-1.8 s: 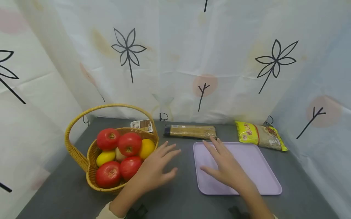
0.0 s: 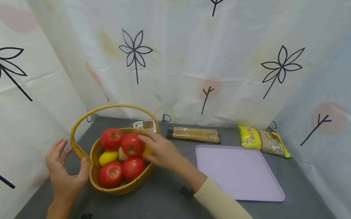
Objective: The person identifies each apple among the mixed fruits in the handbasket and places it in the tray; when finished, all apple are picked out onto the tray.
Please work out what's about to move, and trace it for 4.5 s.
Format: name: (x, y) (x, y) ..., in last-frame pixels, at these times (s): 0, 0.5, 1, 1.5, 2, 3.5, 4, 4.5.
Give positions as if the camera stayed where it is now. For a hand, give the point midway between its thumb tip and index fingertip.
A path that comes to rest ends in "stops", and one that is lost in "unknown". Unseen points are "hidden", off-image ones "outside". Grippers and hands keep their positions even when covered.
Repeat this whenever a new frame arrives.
red apple: (133, 145) (131, 146) (133, 144) (135, 143) (137, 143) (175, 135) (190, 132) (204, 132)
left hand: (71, 151) (79, 152) stops
right hand: (139, 147) (131, 146) (133, 146) (134, 145) (135, 145) (174, 135) (189, 132) (203, 132)

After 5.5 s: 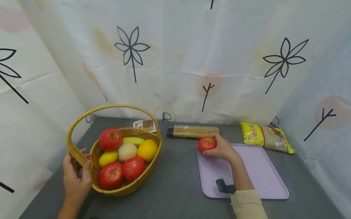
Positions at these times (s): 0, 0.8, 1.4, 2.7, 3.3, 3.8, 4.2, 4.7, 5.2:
red apple: (111, 139) (111, 139) (111, 139) (111, 140) (110, 139) (109, 143) (112, 143) (119, 144) (124, 144)
right hand: (207, 146) (200, 138) (138, 142) (110, 139) (106, 142) (105, 144) (108, 145) (116, 145) (119, 144)

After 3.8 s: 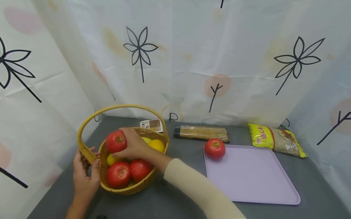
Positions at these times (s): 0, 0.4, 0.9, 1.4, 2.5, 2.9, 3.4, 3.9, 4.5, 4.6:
red apple: (117, 142) (120, 142) (127, 143) (132, 144) (164, 142) (178, 141) (201, 139) (225, 134) (239, 141) (238, 144)
right hand: (113, 143) (116, 144) (123, 144) (127, 144) (160, 140) (174, 139) (198, 138) (223, 133) (238, 140) (237, 143)

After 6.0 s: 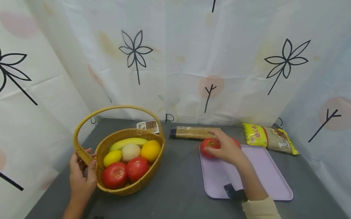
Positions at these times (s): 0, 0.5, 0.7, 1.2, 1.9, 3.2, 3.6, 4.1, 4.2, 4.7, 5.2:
red apple: (138, 168) (138, 168) (136, 170) (135, 167) (133, 159) (146, 152) (151, 154) (164, 152) (167, 152) (185, 150) (211, 149)
right hand: (206, 141) (141, 164) (132, 171) (130, 173) (127, 161) (139, 151) (146, 153) (158, 151) (162, 150) (181, 148) (208, 147)

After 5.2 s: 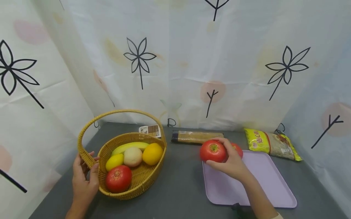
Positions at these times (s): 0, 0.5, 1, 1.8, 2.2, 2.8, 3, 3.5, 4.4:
red apple: (213, 153) (238, 145) (256, 148) (255, 155) stops
right hand: (210, 151) (237, 140) (256, 144) (256, 152) (256, 152) (213, 145) (184, 152) (119, 179) (115, 184)

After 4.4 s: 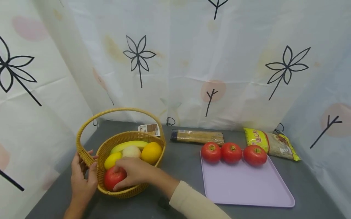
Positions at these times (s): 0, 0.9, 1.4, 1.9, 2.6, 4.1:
red apple: (116, 179) (118, 180) (117, 177) (120, 166) (121, 166) (170, 164)
right hand: (113, 183) (112, 178) (110, 172) (114, 161) (116, 165) (167, 165)

